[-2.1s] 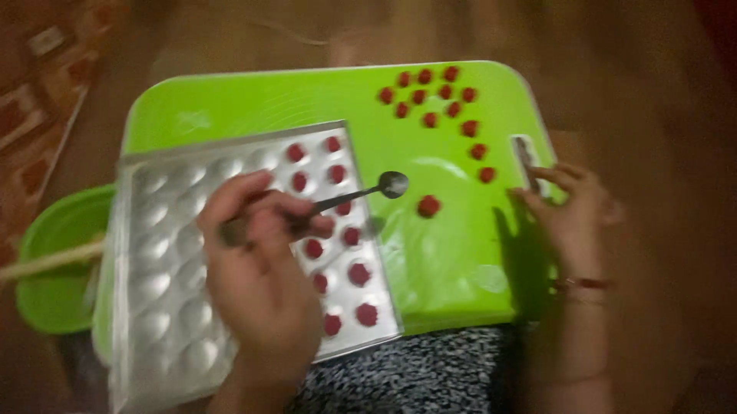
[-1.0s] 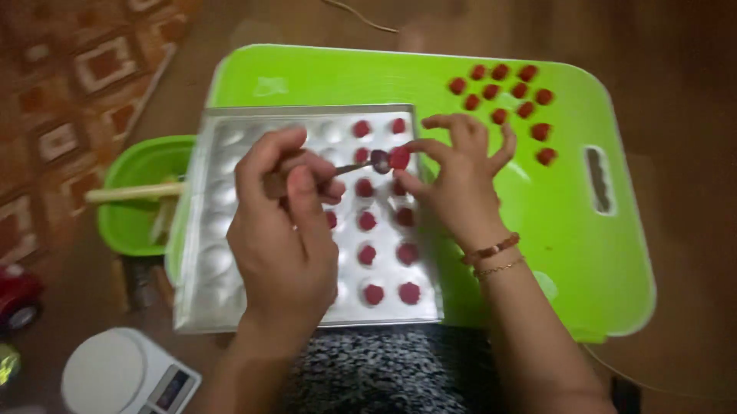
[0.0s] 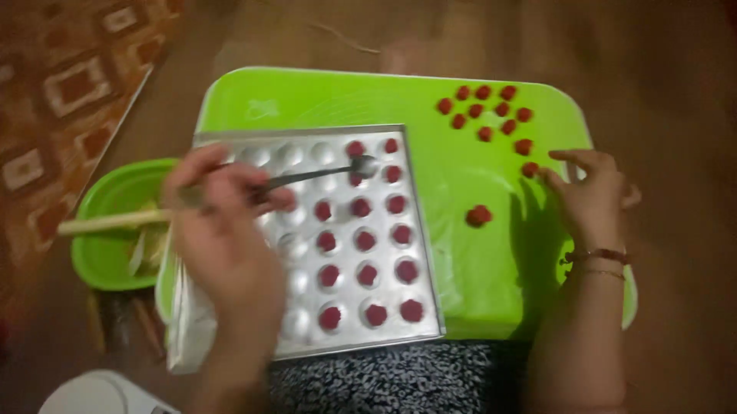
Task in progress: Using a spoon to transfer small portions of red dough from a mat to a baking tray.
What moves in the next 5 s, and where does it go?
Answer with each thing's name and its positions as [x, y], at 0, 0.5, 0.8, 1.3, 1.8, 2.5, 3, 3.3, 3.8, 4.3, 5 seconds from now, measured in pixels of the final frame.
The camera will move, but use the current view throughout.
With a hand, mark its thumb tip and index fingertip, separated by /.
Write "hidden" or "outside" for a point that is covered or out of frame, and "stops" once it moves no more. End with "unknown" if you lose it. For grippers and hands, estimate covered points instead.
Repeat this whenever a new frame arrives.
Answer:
small metal spoon: [305, 176] [540, 147] [538, 150] [277, 192] [241, 174] [499, 115] [495, 123] [487, 163] [488, 242] [429, 211] [278, 152]
small red dough piece: [530, 169] [542, 167] [533, 158] [328, 177] [339, 179] stops
small red dough piece: [485, 135] [485, 135] [485, 135] [485, 135] [485, 135] [485, 135] [497, 121] [499, 151] [508, 228] [460, 188] [338, 152]
left hand: [232, 174]/[229, 147] [522, 129]/[530, 111] [520, 134]/[529, 108] [231, 188]/[232, 162] [171, 171]/[167, 146] [473, 97]/[477, 78] [458, 129]/[465, 100] [441, 170]/[443, 137] [442, 247]/[442, 218] [381, 229]/[375, 195] [236, 148]/[236, 127]
right hand: [534, 175]/[546, 161] [535, 181]/[548, 169] [530, 170]/[543, 160] [338, 189]/[342, 176] [427, 157]/[431, 137] [499, 149]/[509, 135] [495, 130]/[506, 112] [495, 160]/[507, 141] [500, 243]/[511, 224] [454, 201]/[461, 185] [345, 159]/[345, 146]

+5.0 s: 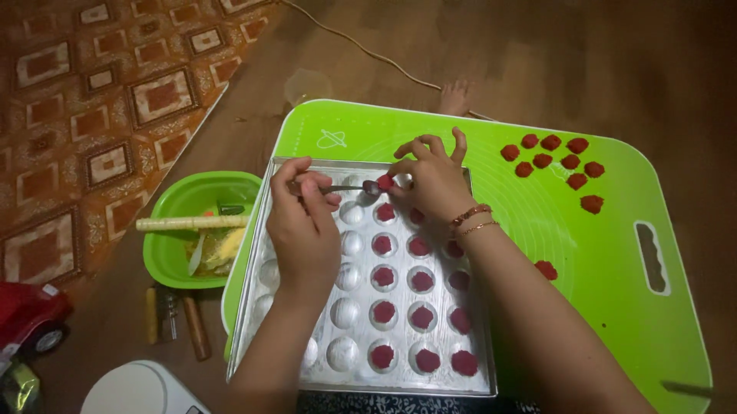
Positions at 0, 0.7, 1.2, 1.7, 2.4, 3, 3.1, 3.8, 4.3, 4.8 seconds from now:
small metal spoon: [341, 187] [344, 183] [482, 142] [509, 143] [310, 174] [366, 141] [422, 137] [546, 133] [388, 196] [312, 219]
small red dough piece: [524, 169] [524, 169] [524, 169] [507, 159] [343, 176] [359, 181] stops
small red dough piece: [541, 160] [541, 160] [541, 160] [541, 160] [541, 160] [540, 155] [540, 154] [538, 148] [411, 190] [356, 210]
left hand: [305, 182]/[305, 163] [304, 178]/[305, 159] [447, 114]/[452, 103] [491, 123]/[497, 103] [280, 157]/[281, 130] [316, 128]/[318, 106] [377, 119]/[383, 100] [531, 118]/[538, 97] [352, 185]/[355, 156] [280, 205]/[283, 182]
right hand: [391, 189]/[391, 176] [482, 154]/[483, 148] [528, 177]/[537, 167] [502, 167]/[511, 163] [352, 183]/[358, 174] [486, 154]/[490, 148] [540, 158]/[548, 157] [527, 158]/[538, 153] [409, 200]/[419, 191] [366, 217]/[369, 205]

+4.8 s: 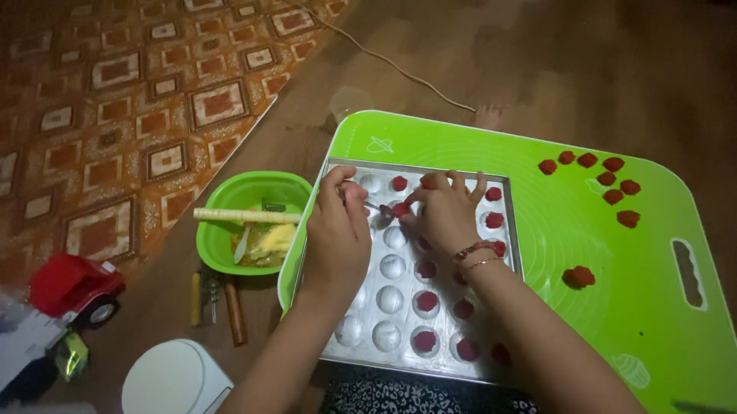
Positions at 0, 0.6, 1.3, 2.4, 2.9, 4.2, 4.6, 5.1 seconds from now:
small metal spoon: [372, 206] [487, 191] [600, 174] [345, 254] [457, 176] [397, 242] [362, 272] [462, 196]
small red dough piece: [613, 197] [613, 197] [591, 190] [397, 236] hidden hidden [390, 239] [390, 239]
small red dough piece: [567, 158] [567, 158] [567, 158] [567, 158] [567, 158] [412, 235] [394, 257] [385, 264]
left hand: [348, 191]/[350, 173] [448, 176]/[451, 161] [586, 160]/[589, 144] [312, 264]/[306, 239] [408, 164]/[412, 145] [373, 235]/[374, 210] [341, 272]/[341, 245] [418, 186]/[422, 167]
right hand: [405, 219]/[408, 208] [602, 212]/[622, 200] [574, 200]/[587, 195] [402, 245]/[403, 227] [554, 201]/[565, 192] [413, 248]/[421, 240] [396, 270]/[407, 258] [632, 212]/[646, 209]

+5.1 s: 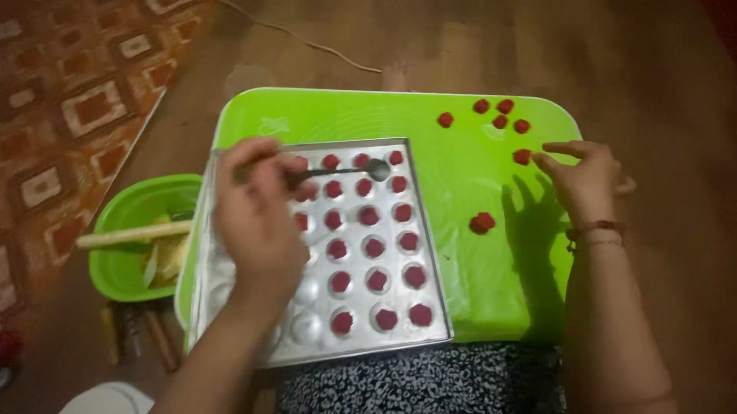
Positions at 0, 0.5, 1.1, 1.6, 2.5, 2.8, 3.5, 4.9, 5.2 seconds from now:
small metal spoon: [328, 171] [481, 106] [434, 153] [206, 358] [452, 101] [494, 80] [491, 111] [260, 221] [449, 90]
small red dough piece: [500, 121] [500, 121] [449, 161] [282, 313] hidden hidden hidden [319, 276] [319, 276]
small red dough piece: [522, 127] [522, 127] [522, 127] [522, 127] [522, 127] [522, 127] [507, 134] [320, 317] [320, 317]
left hand: [273, 167]/[277, 145] [466, 88]/[470, 74] [412, 146]/[412, 117] [153, 386]/[145, 350] [414, 85]/[421, 75] [474, 64]/[479, 62] [462, 93]/[471, 83] [146, 239]/[152, 215] [412, 64]/[423, 58]
right hand: [528, 159]/[540, 154] [498, 139]/[509, 136] [438, 175]/[454, 167] [290, 323]/[302, 296] [528, 134]/[546, 126] [514, 129]/[539, 117] [500, 148]/[517, 141] [492, 186]/[504, 179] [503, 132]/[514, 126]

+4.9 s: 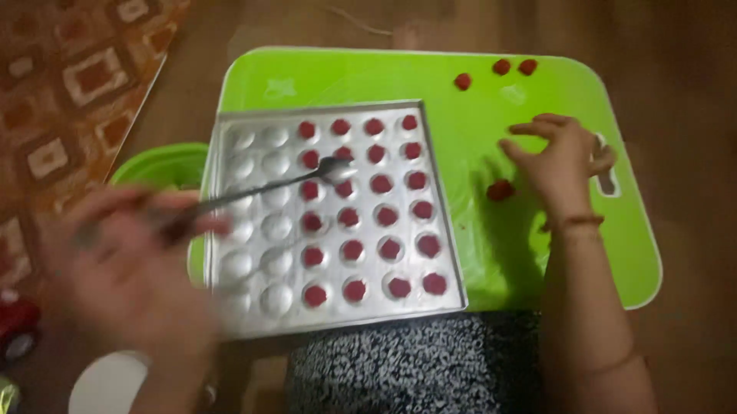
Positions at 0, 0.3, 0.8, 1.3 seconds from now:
small metal spoon: [248, 194] [443, 44] [491, 40] [308, 93]
small red dough piece: [501, 67] [501, 67] [495, 72] [349, 104]
left hand: [128, 216]/[134, 192] [402, 17]/[413, 10] [480, 20]/[483, 10] [265, 77]/[266, 55]
right hand: [493, 148]/[506, 140] [505, 90]/[517, 83] [487, 80]/[504, 73] [351, 116]/[361, 103]

